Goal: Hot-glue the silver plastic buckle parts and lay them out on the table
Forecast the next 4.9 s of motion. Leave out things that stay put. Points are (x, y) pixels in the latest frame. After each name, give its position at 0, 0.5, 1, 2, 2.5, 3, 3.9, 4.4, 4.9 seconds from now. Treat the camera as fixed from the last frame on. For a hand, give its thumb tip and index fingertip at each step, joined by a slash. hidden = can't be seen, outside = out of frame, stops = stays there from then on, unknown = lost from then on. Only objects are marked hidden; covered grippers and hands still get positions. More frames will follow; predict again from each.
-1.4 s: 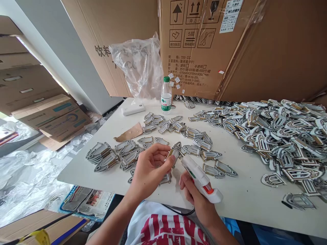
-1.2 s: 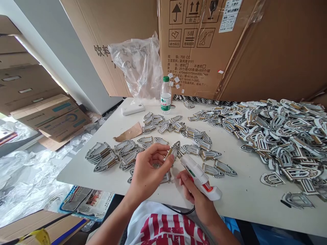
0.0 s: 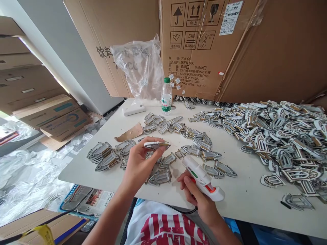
white hot glue gun: (201, 177) (199, 178) (198, 177) (196, 175) (195, 174) (208, 171) stops
silver plastic buckle part: (156, 144) (167, 150) (170, 156) (168, 154) (166, 151) (176, 160) (182, 167) (184, 164) (172, 157)
left hand: (165, 146)/(164, 143) (170, 151)/(168, 147) (175, 154)/(171, 152) (171, 155)/(170, 153) (169, 151)/(168, 148) (178, 157)/(174, 154) (181, 161)/(182, 169) (187, 173)/(187, 160) (173, 164)/(176, 153)
right hand: (185, 176)/(178, 182) (183, 177)/(177, 185) (181, 175)/(181, 190) (181, 173)/(176, 180) (181, 174)/(175, 177) (193, 168)/(186, 173) (186, 170)/(186, 176) (188, 168)/(189, 177) (190, 168)/(186, 173)

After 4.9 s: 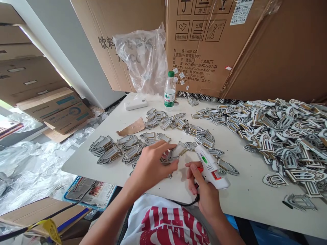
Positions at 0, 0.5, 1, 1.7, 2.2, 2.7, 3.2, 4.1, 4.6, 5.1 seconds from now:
white hot glue gun: (211, 167) (209, 166) (209, 166) (218, 169) (221, 168) (220, 168) (215, 166) (206, 173) (203, 174) (202, 174)
silver plastic buckle part: (175, 152) (152, 138) (154, 143) (153, 142) (153, 142) (153, 142) (153, 142) hidden hidden hidden
silver plastic buckle part: (183, 148) (183, 148) (183, 148) (183, 148) (185, 151) (187, 153) (185, 163) (176, 146) stops
left hand: (176, 160)/(178, 149) (148, 142)/(155, 135) (149, 144)/(157, 140) (173, 146)/(174, 143) (185, 152)/(183, 152) (181, 157)/(185, 158) (181, 168)/(187, 158) (175, 147)/(174, 148) (179, 151)/(174, 151) (179, 152)/(174, 152)
right hand: (192, 164)/(187, 169) (192, 164)/(187, 167) (192, 164)/(186, 167) (199, 162)/(194, 166) (200, 162)/(196, 165) (200, 161)/(196, 165) (197, 162)/(195, 170) (190, 170)/(182, 176) (186, 170)/(181, 179) (185, 171)/(182, 178)

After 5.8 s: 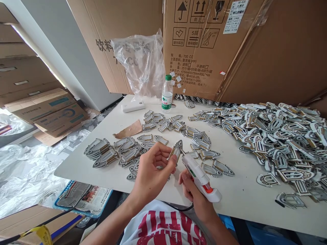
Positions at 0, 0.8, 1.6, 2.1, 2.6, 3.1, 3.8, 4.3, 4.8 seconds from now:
silver plastic buckle part: (176, 151) (176, 146) (161, 145) (167, 149) (171, 154) (171, 155) (171, 155) (170, 153) (168, 151)
left hand: (178, 155)/(173, 157) (171, 152)/(174, 154) (171, 147)/(166, 141) (171, 149)/(168, 144) (175, 152)/(170, 147) (174, 153)/(170, 149) (174, 153)/(169, 149) (173, 153)/(169, 150) (170, 152)/(168, 149)
right hand: (182, 172)/(181, 186) (184, 170)/(181, 181) (184, 175)/(177, 181) (183, 176)/(174, 182) (181, 177)/(174, 183) (180, 176)/(177, 185) (180, 176)/(177, 184) (180, 174)/(176, 185) (180, 171)/(175, 176)

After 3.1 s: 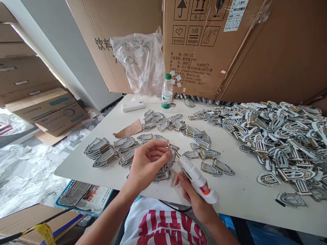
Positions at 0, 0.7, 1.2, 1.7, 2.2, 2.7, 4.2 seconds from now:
white hot glue gun: (197, 178) (196, 179) (196, 177) (194, 174) (193, 172) (193, 171) (199, 169)
silver plastic buckle part: (171, 154) (170, 154) (170, 152) (167, 151) (166, 150) (145, 136) hidden
left hand: (174, 152)/(170, 148) (174, 153)/(169, 148) (173, 153)/(169, 149) (170, 152)/(168, 148) (168, 151)/(168, 148) (150, 137)/(147, 133) (142, 130)/(144, 129)
right hand: (180, 175)/(177, 185) (180, 175)/(177, 184) (179, 173)/(176, 184) (179, 171)/(174, 175) (178, 171)/(173, 172) (180, 172)/(174, 172) (187, 165)/(181, 170)

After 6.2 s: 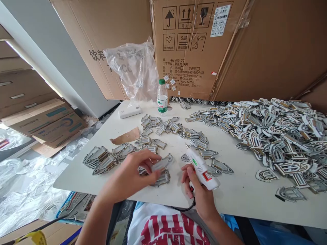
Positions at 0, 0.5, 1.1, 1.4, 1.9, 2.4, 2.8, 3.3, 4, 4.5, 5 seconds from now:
white hot glue gun: (201, 169) (205, 167) (206, 167) (196, 173) (194, 173) (194, 175) (194, 175) (195, 173) (192, 176) stops
silver plastic buckle part: (161, 163) (178, 173) (171, 160) (164, 150) (168, 152) (168, 154) (168, 153) (167, 151) (157, 144) (155, 145) (161, 151)
left hand: (159, 170)/(163, 161) (178, 180)/(180, 170) (171, 162)/(171, 157) (166, 153)/(163, 149) (170, 157)/(167, 152) (171, 159)/(167, 156) (170, 159)/(167, 155) (166, 157)/(168, 153) (159, 146)/(155, 146) (162, 147)/(160, 146) (165, 151)/(160, 149)
right hand: (189, 167)/(182, 171) (188, 166)/(185, 168) (190, 166)/(185, 166) (182, 172)/(177, 180) (180, 175)/(178, 184) (179, 175)/(179, 186) (178, 174)/(177, 184) (180, 173)/(173, 173) (178, 178)/(172, 183) (180, 177)/(173, 182) (179, 180)/(174, 184)

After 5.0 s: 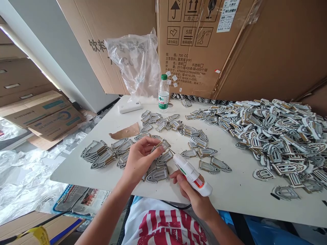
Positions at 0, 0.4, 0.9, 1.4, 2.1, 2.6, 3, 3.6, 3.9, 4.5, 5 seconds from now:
silver plastic buckle part: (161, 147) (164, 152) (165, 154) (165, 155) (164, 151) (162, 149) (123, 134) (120, 140) (120, 141) hidden hidden
silver plastic buckle part: (147, 128) (147, 128) (147, 128) (147, 128) (147, 128) (147, 128) (147, 128) (147, 128) (147, 128) (148, 127) (140, 116)
left hand: (166, 146)/(160, 145) (168, 150)/(164, 148) (170, 152)/(165, 150) (170, 154)/(165, 152) (167, 152)/(165, 152) (163, 150)/(163, 149) (125, 134)/(124, 129) (121, 139)/(122, 138) (124, 135)/(124, 135) (152, 132)/(149, 129) (146, 122)/(142, 113)
right hand: (179, 176)/(173, 180) (178, 175)/(172, 180) (177, 174)/(176, 184) (177, 175)/(177, 186) (176, 173)/(175, 182) (177, 174)/(172, 177) (178, 173)/(173, 179) (179, 170)/(174, 177) (180, 170)/(175, 178) (180, 169)/(176, 178) (179, 170)/(174, 176)

